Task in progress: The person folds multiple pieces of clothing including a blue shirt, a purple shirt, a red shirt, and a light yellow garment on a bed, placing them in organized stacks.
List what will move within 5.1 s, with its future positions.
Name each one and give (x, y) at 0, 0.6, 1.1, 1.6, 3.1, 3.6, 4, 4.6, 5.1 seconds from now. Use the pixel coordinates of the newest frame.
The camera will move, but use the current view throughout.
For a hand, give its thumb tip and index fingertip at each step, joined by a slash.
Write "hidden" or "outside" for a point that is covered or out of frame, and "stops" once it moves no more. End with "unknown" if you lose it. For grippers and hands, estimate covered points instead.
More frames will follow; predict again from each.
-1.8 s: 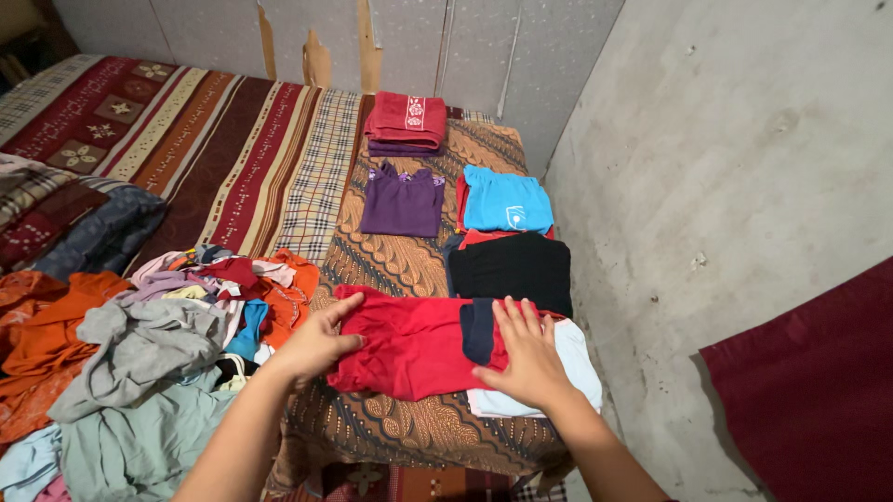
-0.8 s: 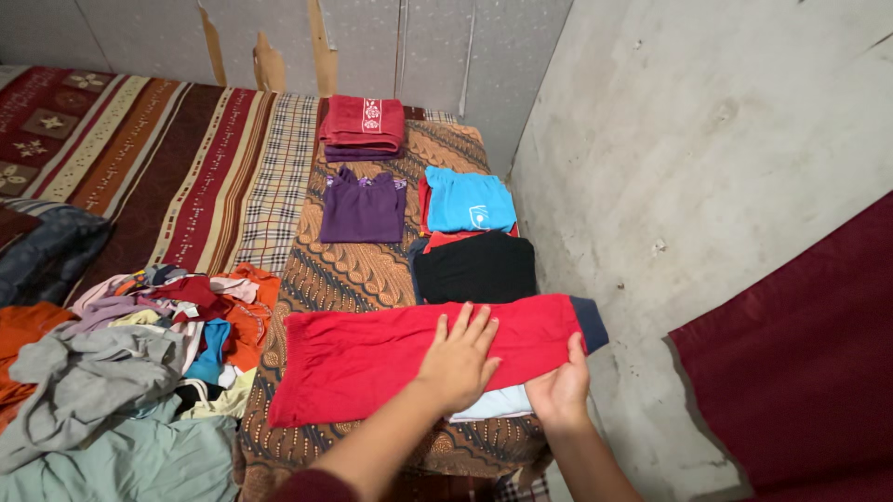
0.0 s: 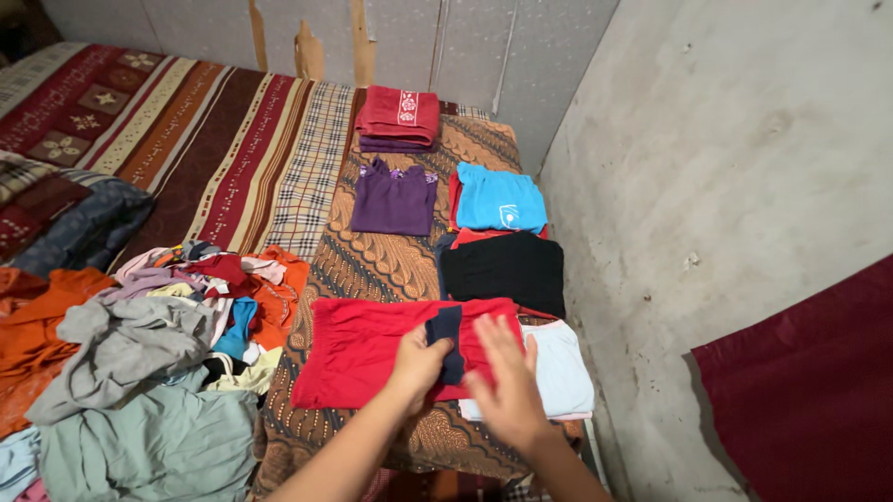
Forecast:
red pants with navy cuffs: (405, 353) (404, 359) (401, 363) (450, 339) (490, 350) (493, 351) (483, 352) stops
left hand: (452, 338)/(457, 328) (357, 326)/(350, 311) (344, 351)/(328, 346) (477, 357)/(484, 312) (489, 378)/(486, 315) (492, 393)/(485, 313) (491, 404)/(475, 312) (466, 306)/(457, 301) (467, 303)/(448, 304)
right hand: (470, 377)/(479, 322) (439, 380)/(437, 331) (413, 376)/(423, 331) (496, 328)/(478, 321) (495, 292)/(511, 308) (503, 319)/(498, 303) (487, 326)/(492, 299) (507, 304)/(521, 310) (517, 294)/(535, 283)

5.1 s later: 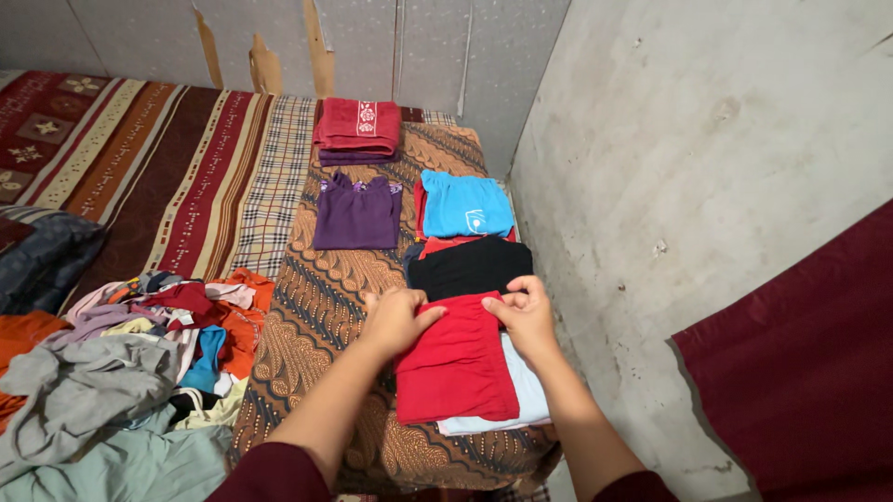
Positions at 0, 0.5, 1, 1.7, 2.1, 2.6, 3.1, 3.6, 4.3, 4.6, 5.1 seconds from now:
red pants with navy cuffs: (456, 360) (444, 366) (447, 359) (434, 275) (474, 231) (458, 212) (474, 206) stops
light gray pants: (87, 390) (87, 390) (87, 390) (87, 390) (87, 390) (87, 390) (87, 390) (87, 390) (87, 390) (87, 390) (113, 375)
left hand: (440, 313)/(421, 315) (437, 359)/(445, 324) (422, 325)/(423, 334) (394, 270)/(416, 258) (446, 222)/(451, 220) (433, 228)/(429, 219) (426, 217)/(418, 204) (370, 233)/(371, 231) (74, 393)/(90, 387) (3, 432)/(15, 426) outside
right hand: (489, 300)/(507, 287) (454, 343)/(461, 314) (466, 345)/(494, 347) (488, 294)/(459, 291) (503, 225)/(495, 217) (487, 209)/(484, 196) (446, 224)/(450, 187) (396, 229)/(405, 212) (100, 376)/(110, 369) (55, 439)/(62, 431) (50, 471)/(68, 442)

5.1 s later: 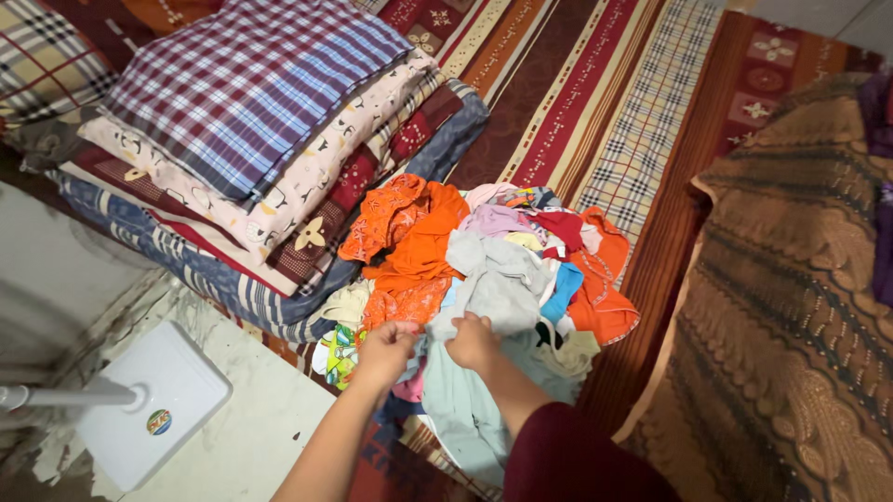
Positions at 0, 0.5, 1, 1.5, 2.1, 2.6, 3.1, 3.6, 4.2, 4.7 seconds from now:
light gray pants: (495, 286) (455, 286) (512, 315) (509, 305) (495, 313) (527, 318) (547, 251) (537, 257) (553, 261) (595, 289)
left hand: (412, 338)/(417, 335) (481, 330)/(445, 284) (528, 218)/(547, 225) (516, 279)/(496, 265) (500, 244)/(509, 246) (527, 264)/(537, 217) (476, 175)/(523, 178) (495, 190)/(454, 176) (517, 189)/(508, 118) (575, 221)/(573, 189)
right hand: (446, 348)/(453, 325) (483, 270)/(472, 258) (526, 343)/(557, 252) (566, 254)/(545, 250) (510, 319)/(541, 275) (535, 278)/(515, 256) (699, 148)/(699, 143) (705, 174)/(659, 149) (724, 156)/(730, 104) (671, 168)/(669, 118)

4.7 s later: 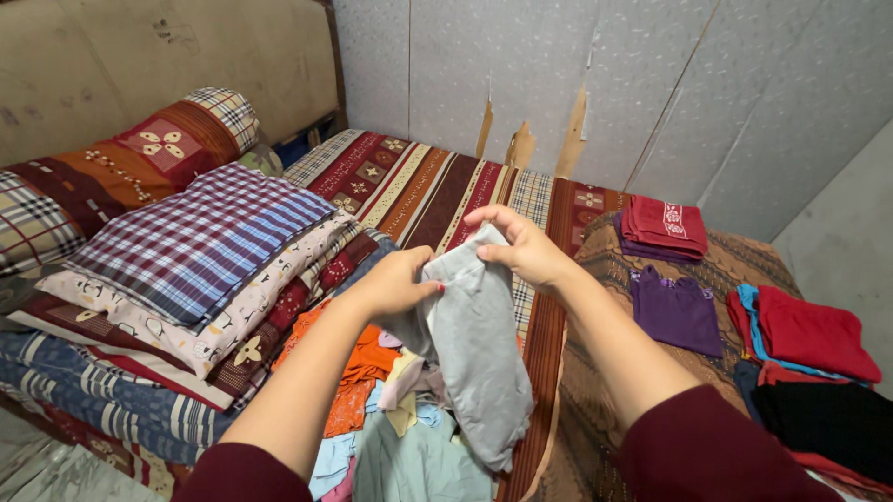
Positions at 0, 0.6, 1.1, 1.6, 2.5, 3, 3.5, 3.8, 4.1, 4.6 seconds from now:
light gray pants: (472, 342) (420, 344) (419, 358) (409, 365) (531, 288) (778, 377) (759, 469) (787, 456) (834, 481) (731, 474)
left hand: (440, 289)/(438, 272) (450, 279)/(439, 261) (451, 276)/(438, 263) (425, 315)/(425, 289) (423, 287)/(442, 267) (621, 374)/(621, 326) (604, 428)/(603, 388) (614, 421)/(618, 381) (625, 422)/(631, 377) (612, 418)/(579, 421)
right hand: (479, 252)/(472, 227) (469, 279)/(468, 261) (463, 308)/(505, 272) (424, 375)/(419, 376) (515, 285)/(533, 250) (772, 356)/(805, 322) outside/(840, 491) outside outside outside

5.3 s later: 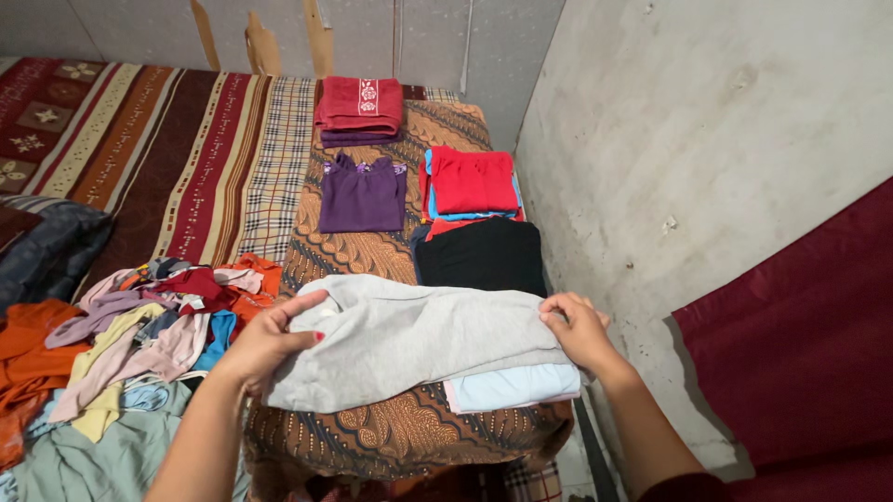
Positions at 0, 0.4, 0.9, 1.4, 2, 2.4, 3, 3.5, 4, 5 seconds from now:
light gray pants: (412, 339) (416, 339) (417, 343) (433, 336) (427, 339) (442, 338) (422, 339) (422, 336) (442, 334) (410, 342)
left hand: (321, 337)/(336, 294) (314, 336)/(301, 289) (303, 324)/(298, 329) (291, 301)/(306, 304) (325, 316)/(334, 310) (299, 307)/(295, 270) (386, 332)/(364, 291) (384, 332)/(361, 291) (476, 332)/(467, 292) (415, 316)/(419, 310)
right hand: (544, 318)/(543, 309) (571, 327)/(572, 322) (584, 321)/(570, 330) (624, 325)/(623, 313) (606, 320)/(604, 332) (645, 321)/(684, 297) (562, 333)/(554, 319) (580, 333)/(568, 331) (621, 317)/(606, 312) (507, 345)/(488, 318)

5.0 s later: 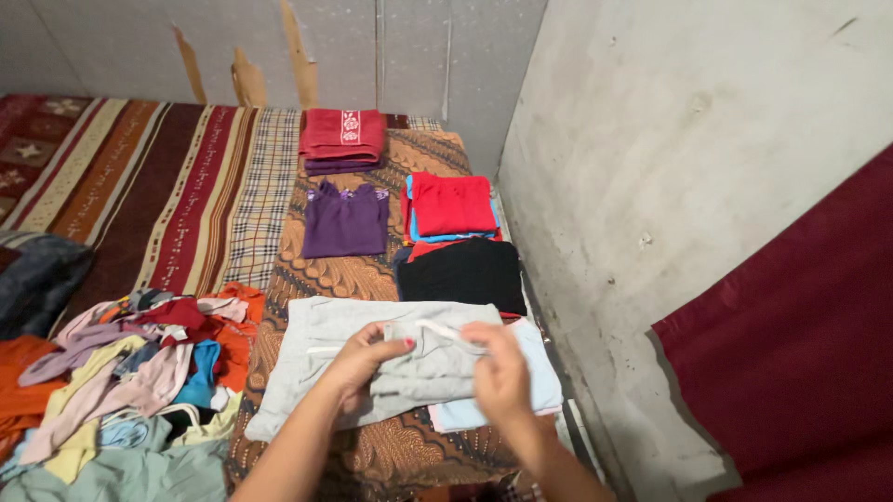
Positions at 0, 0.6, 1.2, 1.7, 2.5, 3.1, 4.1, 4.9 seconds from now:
light gray pants: (391, 360) (398, 356) (416, 354) (471, 339) (460, 344) (461, 270) (450, 196) (458, 201)
left hand: (397, 334)/(402, 329) (313, 342)/(274, 321) (375, 365)/(393, 315) (455, 330)/(457, 311) (429, 326)/(426, 335) (432, 260)/(450, 265) (426, 212)/(409, 204) (400, 229)/(400, 225)
right hand: (486, 360)/(466, 334) (393, 388)/(394, 332) (405, 368)/(405, 338) (493, 320)/(484, 301) (484, 337)/(492, 345) (527, 231)/(491, 238) (480, 192)/(487, 184) (422, 225)/(436, 197)

